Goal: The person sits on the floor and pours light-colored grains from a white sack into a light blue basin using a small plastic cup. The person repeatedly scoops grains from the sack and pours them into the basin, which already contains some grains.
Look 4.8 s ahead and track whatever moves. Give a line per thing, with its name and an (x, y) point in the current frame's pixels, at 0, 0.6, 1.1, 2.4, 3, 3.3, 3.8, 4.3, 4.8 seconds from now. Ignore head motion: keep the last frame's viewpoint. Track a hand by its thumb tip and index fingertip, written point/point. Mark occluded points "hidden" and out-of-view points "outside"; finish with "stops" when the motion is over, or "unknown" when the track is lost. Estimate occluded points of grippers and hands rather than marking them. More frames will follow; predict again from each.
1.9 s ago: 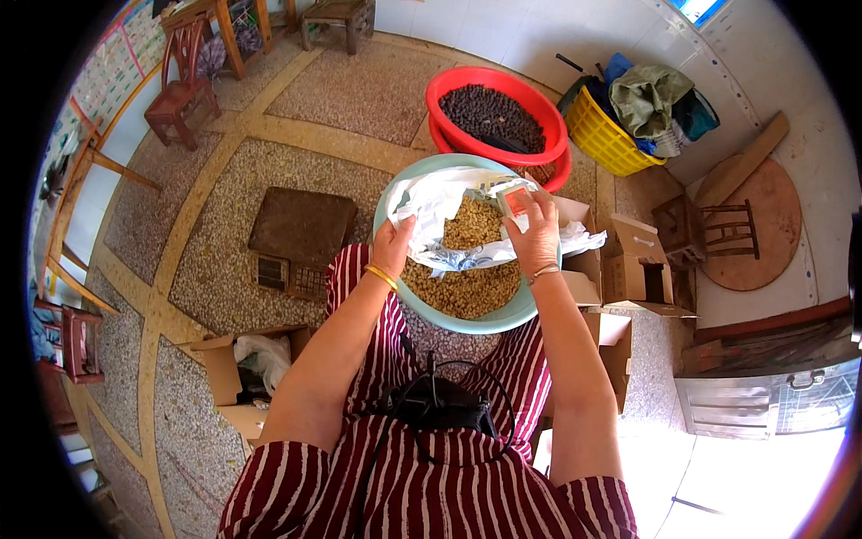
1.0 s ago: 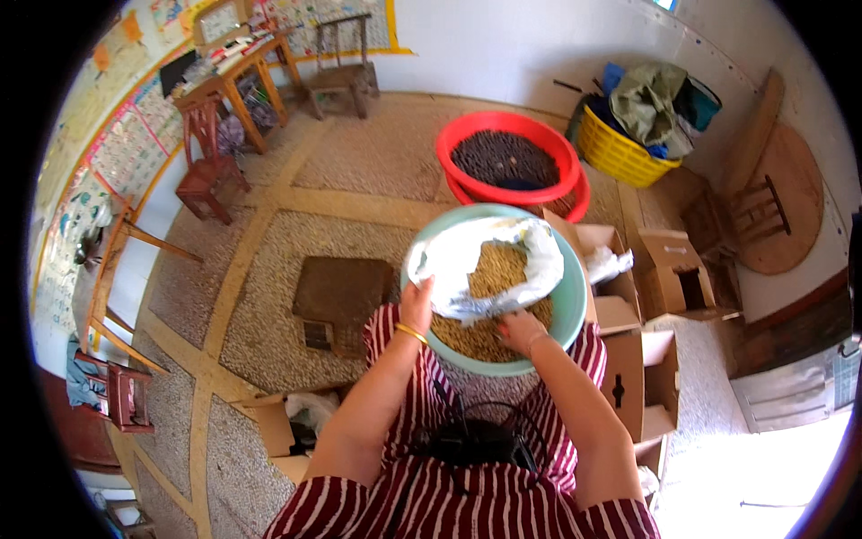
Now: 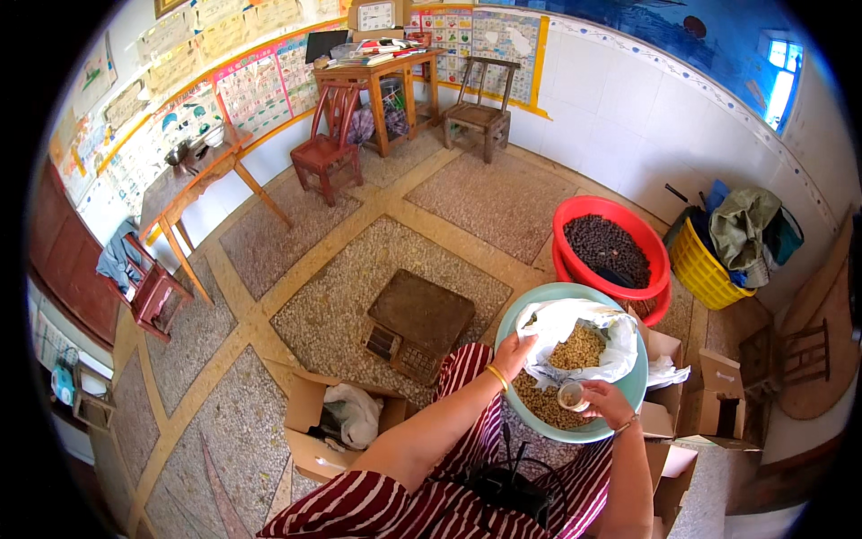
small clear plastic cup: (572, 396) (598, 344) (584, 379) (555, 403) (601, 344) (607, 331) (556, 393) (543, 388) (556, 396)
left hand: (535, 338)/(537, 335) (535, 335)/(539, 332) (535, 338)/(538, 334) (531, 333)/(532, 329) (531, 332)/(535, 328) (532, 331)/(535, 330) (521, 329)/(521, 328) (521, 323)/(522, 321) (517, 323)/(520, 321)
right hand: (584, 392)/(580, 386) (593, 353)/(603, 334) (584, 385)/(593, 371) (563, 402)/(563, 393) (595, 355)/(603, 336) (602, 348)/(612, 325) (553, 400)/(560, 391) (537, 401)/(543, 393) (564, 392)/(561, 384)

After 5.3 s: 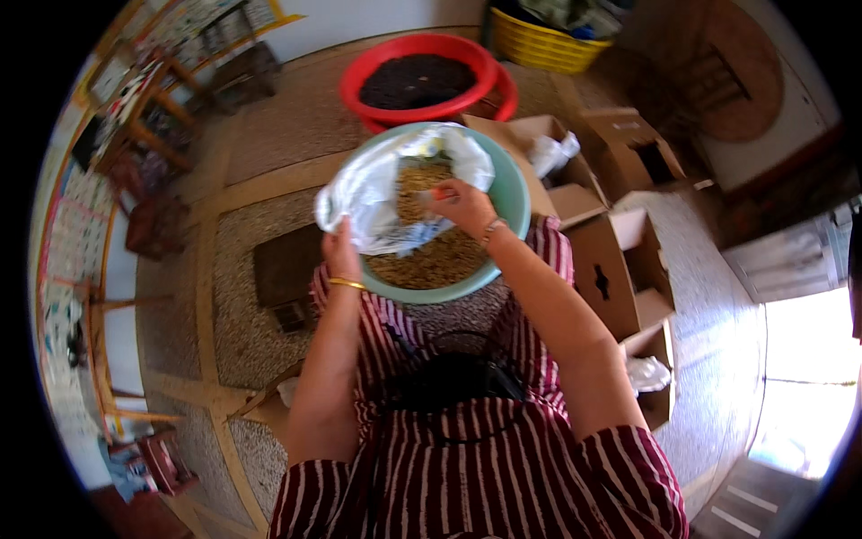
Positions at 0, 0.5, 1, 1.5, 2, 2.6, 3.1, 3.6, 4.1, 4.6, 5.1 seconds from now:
small clear plastic cup: (436, 199) (414, 167) (439, 251) (434, 253) (441, 231) (429, 172) (452, 246) (450, 243) (439, 254) (444, 198) (431, 180)
left hand: (342, 218)/(346, 214) (348, 217)/(354, 211) (349, 217)/(355, 211) (346, 218)/(354, 210) (356, 227)/(360, 225) (357, 217)/(364, 209) stops
right hand: (428, 205)/(439, 191) (424, 188)/(414, 158) (437, 254)/(437, 236) (437, 265)/(432, 247) (445, 217)/(445, 213) (437, 187)/(428, 161) (451, 257)/(449, 237) (455, 258)/(456, 241) (442, 251)/(445, 242) (448, 194)/(451, 185) (435, 200)/(427, 176)

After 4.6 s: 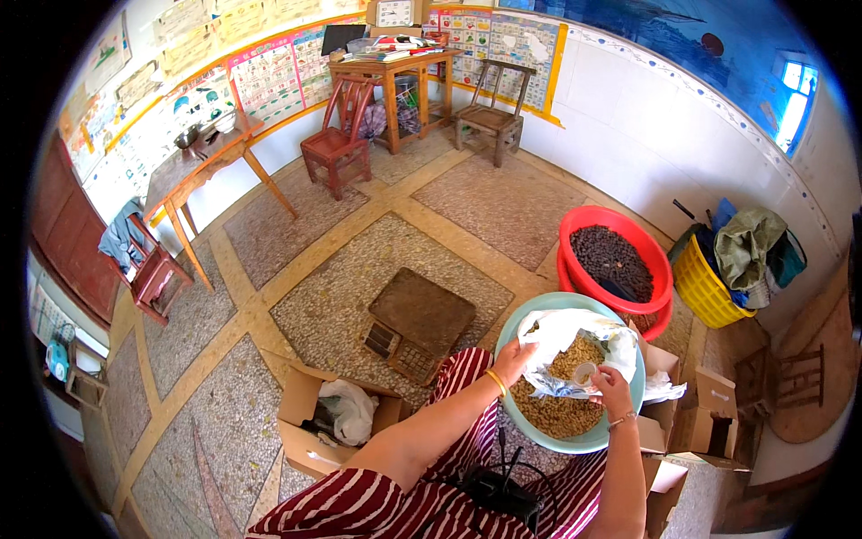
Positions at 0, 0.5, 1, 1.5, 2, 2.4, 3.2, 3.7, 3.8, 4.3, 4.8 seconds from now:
small clear plastic cup: (587, 376) (589, 357) (561, 409) (557, 401) (552, 405) (573, 398) (586, 359) (564, 405) (561, 408) (552, 406) (553, 406)
right hand: (594, 377)/(597, 371) (580, 372)/(590, 352) (564, 413)/(569, 401) (552, 411)/(562, 402) (552, 410)/(556, 401) (585, 395)/(582, 389) (579, 374)/(588, 354) (569, 407)/(574, 395) (563, 412)/(570, 397) (549, 414)/(556, 404) (552, 411)/(559, 400)

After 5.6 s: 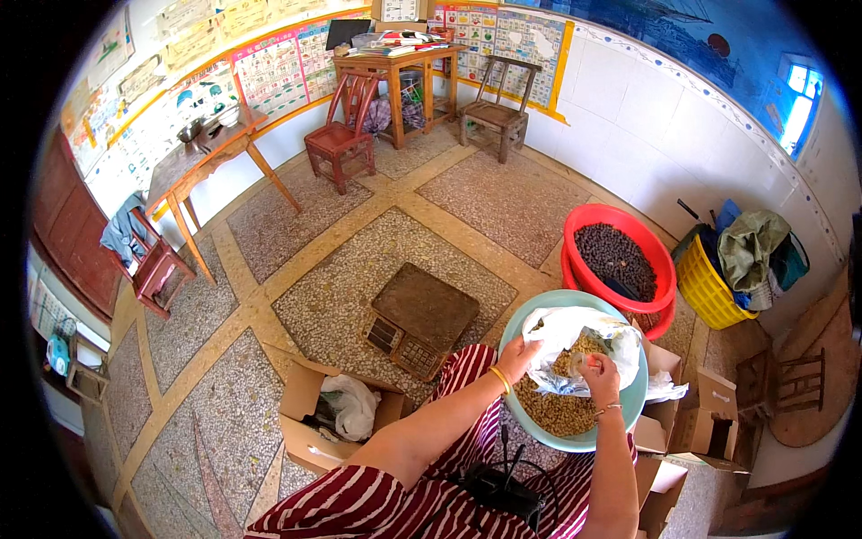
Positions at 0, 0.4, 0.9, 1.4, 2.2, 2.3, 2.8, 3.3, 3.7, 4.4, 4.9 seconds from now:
small clear plastic cup: (582, 364) (589, 353) (558, 405) (551, 404) (577, 385) (585, 369) (582, 356) (556, 410) (563, 393) (551, 403) (594, 359)
right hand: (584, 366)/(594, 356) (582, 366)/(593, 348) (561, 407)/(565, 394) (546, 414)/(552, 402) (588, 382)/(586, 377) (585, 371)/(592, 364) (578, 368)/(588, 352) (564, 410)/(566, 399) (557, 405)/(567, 392) (562, 398)/(559, 393) (590, 366)/(602, 351)

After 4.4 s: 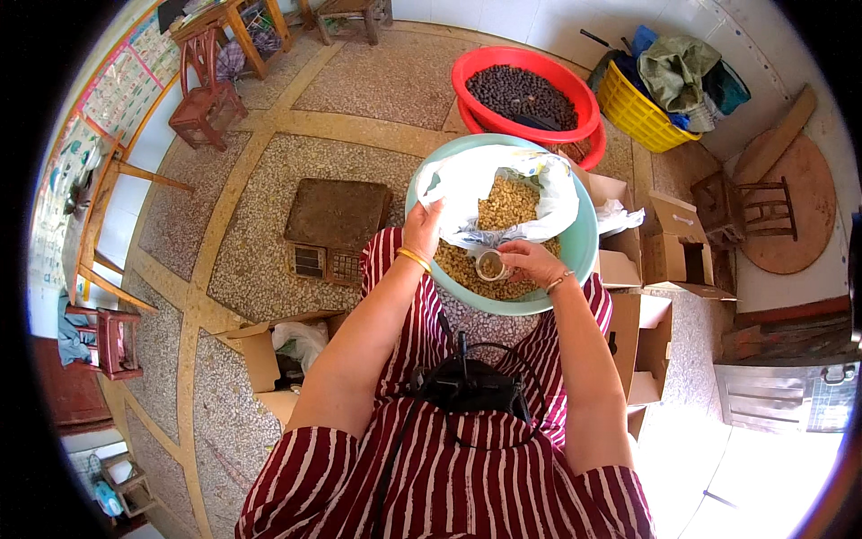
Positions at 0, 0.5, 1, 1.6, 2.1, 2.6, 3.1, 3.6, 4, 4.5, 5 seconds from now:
small clear plastic cup: (493, 265) (523, 202) (530, 189) hidden hidden hidden (543, 197) (519, 266) (517, 264) (516, 265) (516, 271)
left hand: (442, 197)/(445, 192) (441, 198)/(445, 192) (441, 199)/(443, 191) (439, 198)/(443, 191) (443, 199)/(445, 193) (447, 198)/(452, 191) (445, 197)/(450, 188) (442, 193)/(439, 180) (396, 204)/(400, 191) (385, 226)/(389, 222) (416, 221)/(420, 216)
right hand: (502, 256)/(499, 251) (520, 211)/(529, 191) (521, 209)/(531, 185) (490, 266)/(494, 251) (497, 266)/(497, 255) (526, 211)/(532, 194) (534, 210)/(547, 188) (516, 279)/(528, 257) (513, 276)/(525, 253) (511, 273)/(522, 254) (513, 291)/(524, 264)

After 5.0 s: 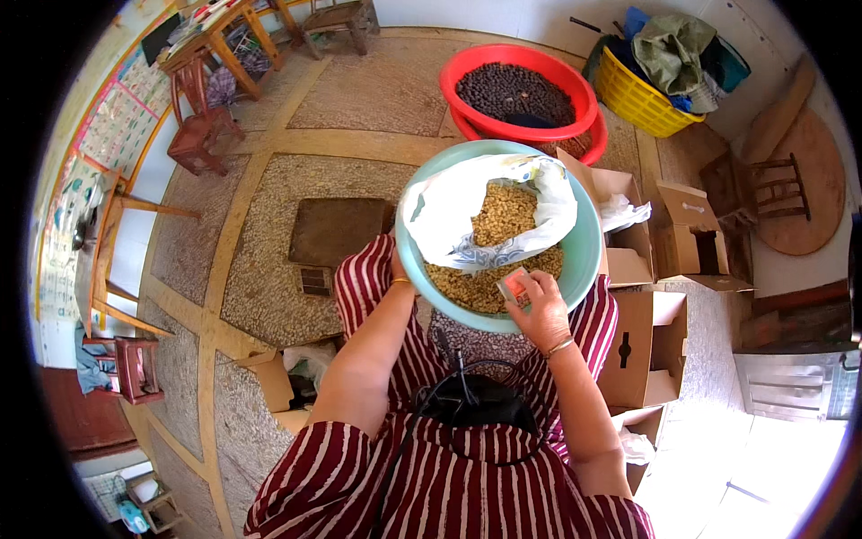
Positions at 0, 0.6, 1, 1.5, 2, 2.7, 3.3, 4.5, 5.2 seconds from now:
small clear plastic cup: (515, 284) (524, 286) (537, 299) (522, 301) (504, 299) (519, 296) (506, 242) (505, 311) (512, 241)
white plastic sack: (490, 210) (490, 210) (490, 210) (490, 210) (490, 210) (489, 239) (482, 243) (490, 243) (484, 246)
light blue basin: (498, 236) (503, 244) (506, 260) (506, 259) (507, 267) stops
left hand: (414, 236)/(418, 229) (414, 246)/(418, 243) (423, 270)/(426, 268) (426, 279)/(436, 284) (397, 285)/(398, 268) (430, 275)/(424, 244) (449, 286)/(432, 251) (433, 276)/(428, 257) (434, 280)/(422, 259)
right hand: (512, 304)/(521, 276) (522, 306)/(533, 280) (539, 311)/(546, 289) (522, 314)/(526, 297) (503, 317)/(508, 299) (532, 291)/(526, 277) (508, 260)/(511, 232) (512, 307)/(513, 295) (512, 256)/(514, 232)

